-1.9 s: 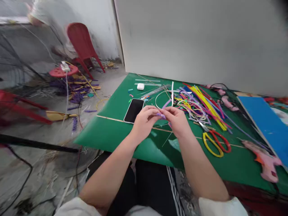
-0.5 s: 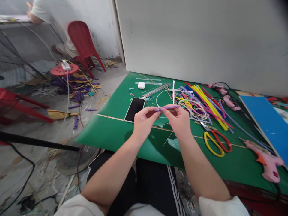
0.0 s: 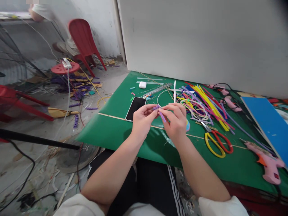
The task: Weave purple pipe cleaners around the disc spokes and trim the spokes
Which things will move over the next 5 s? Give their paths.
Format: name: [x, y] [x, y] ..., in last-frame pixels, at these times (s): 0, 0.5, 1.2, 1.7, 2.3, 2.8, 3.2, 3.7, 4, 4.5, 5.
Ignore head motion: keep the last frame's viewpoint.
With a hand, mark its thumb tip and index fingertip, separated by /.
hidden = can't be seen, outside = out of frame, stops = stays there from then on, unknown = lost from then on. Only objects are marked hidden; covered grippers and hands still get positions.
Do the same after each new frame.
left hand: [159, 110]/[158, 106] [158, 108]/[157, 98] [162, 115]/[161, 105] [159, 111]/[158, 111] [159, 111]/[157, 110] [159, 110]/[161, 108] [160, 110]/[159, 108] [162, 110]/[160, 109] [161, 110]/[160, 110] [159, 109]/[158, 110] [161, 110]/[160, 107]
right hand: [162, 114]/[158, 110] [163, 112]/[160, 111] [164, 111]/[164, 103] [163, 110]/[162, 109] [162, 112]/[162, 112] [163, 109]/[164, 108] [162, 112]/[161, 109] [166, 109]/[165, 109] [163, 111]/[162, 110] [162, 113]/[157, 111] [166, 112]/[161, 107]

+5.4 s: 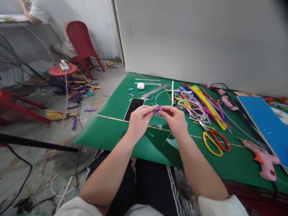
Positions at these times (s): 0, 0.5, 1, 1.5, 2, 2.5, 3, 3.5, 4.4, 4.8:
left hand: [155, 111]/[160, 106] [159, 112]/[153, 99] [157, 112]/[155, 103] [159, 112]/[153, 107] [160, 113]/[155, 102] [158, 112]/[153, 101] [158, 111]/[151, 102] [160, 114]/[151, 107] [158, 111]/[157, 109] [157, 111]/[156, 111]
right hand: [159, 112]/[158, 108] [160, 111]/[160, 110] [159, 112]/[159, 109] [161, 112]/[160, 111] [161, 111]/[160, 110] [159, 111]/[160, 110] [161, 111]/[160, 112] [160, 113]/[161, 114] [160, 111]/[158, 107] [159, 112]/[157, 109]

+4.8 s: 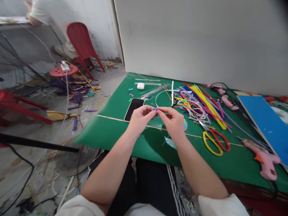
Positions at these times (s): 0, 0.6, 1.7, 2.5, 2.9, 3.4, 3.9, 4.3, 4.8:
small purple pipe cleaner flower: [156, 110] [156, 111] [157, 109] [156, 109] [157, 112] [161, 113] [149, 140] [150, 143] [149, 142]
left hand: [158, 111]/[157, 111] [157, 111]/[158, 112] [158, 112]/[157, 109] [158, 112]/[154, 104] [160, 116]/[158, 108] [161, 114]/[160, 111] [148, 137]/[148, 131] [144, 144]/[145, 140] [146, 142]/[147, 142]
right hand: [160, 112]/[157, 109] [161, 112]/[157, 111] [160, 110]/[160, 110] [161, 110]/[158, 111] [161, 111]/[158, 113] [162, 109]/[160, 111] [151, 136]/[150, 138] [161, 144]/[156, 140] [152, 145]/[149, 142]

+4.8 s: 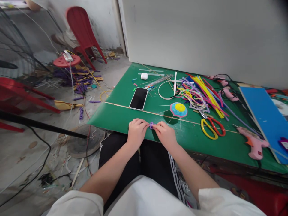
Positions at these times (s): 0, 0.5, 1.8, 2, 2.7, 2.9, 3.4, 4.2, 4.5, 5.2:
small purple pipe cleaner flower: [152, 125] [153, 125] [159, 123] [161, 123] [169, 126] [170, 128] [173, 128] [173, 128] [172, 127] [173, 132]
left hand: [149, 125]/[150, 125] [152, 125]/[151, 125] [158, 122]/[157, 122] [160, 123]/[159, 124] [168, 124]/[166, 125] [170, 126]/[168, 128] [171, 128]/[170, 128] [172, 127]/[170, 127] [168, 127]/[167, 128] [165, 133]/[165, 134]
right hand: [154, 127]/[152, 125] [153, 126]/[152, 122] [158, 124]/[157, 124] [162, 123]/[160, 124] [171, 124]/[168, 125] [172, 126]/[169, 126] [175, 127]/[173, 127] [175, 126]/[172, 126] [172, 127]/[170, 127] [176, 135]/[175, 137]

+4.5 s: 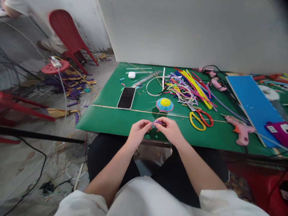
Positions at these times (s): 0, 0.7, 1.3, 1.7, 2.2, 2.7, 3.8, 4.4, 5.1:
small purple pipe cleaner flower: [156, 123] [160, 128] [161, 127] [161, 127] [161, 126] [152, 129] [155, 129] stops
left hand: [152, 124]/[152, 125] [150, 130]/[152, 131] [150, 131]/[152, 132] [151, 131]/[152, 132] [151, 130]/[153, 127] [149, 128]/[150, 131] [156, 132]/[154, 134] [154, 130]/[155, 134] [156, 133]/[157, 135]
right hand: [155, 123]/[155, 123] [163, 130]/[163, 133] [163, 128]/[162, 129] [163, 130]/[163, 132] [157, 129]/[157, 128] [151, 131]/[151, 127] [155, 130]/[155, 130] [155, 133]/[156, 132] [158, 131]/[157, 132]

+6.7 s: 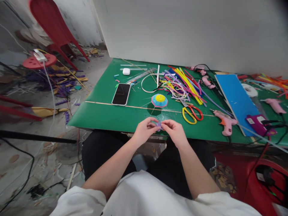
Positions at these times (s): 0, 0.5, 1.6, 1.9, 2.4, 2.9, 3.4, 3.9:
small purple pipe cleaner flower: [159, 125] [174, 125] stops
left hand: [160, 127]/[158, 123] [177, 127]/[177, 121] [174, 127]/[176, 124] [175, 126]/[173, 124] [172, 124]/[172, 124] [171, 124]/[173, 124] [173, 124]/[173, 125] [174, 127]/[175, 126]
right hand: [162, 124]/[160, 124] [182, 127]/[180, 126] [185, 124]/[177, 120] [179, 124]/[175, 122] [177, 126]/[175, 124] [177, 126]/[175, 125] stops

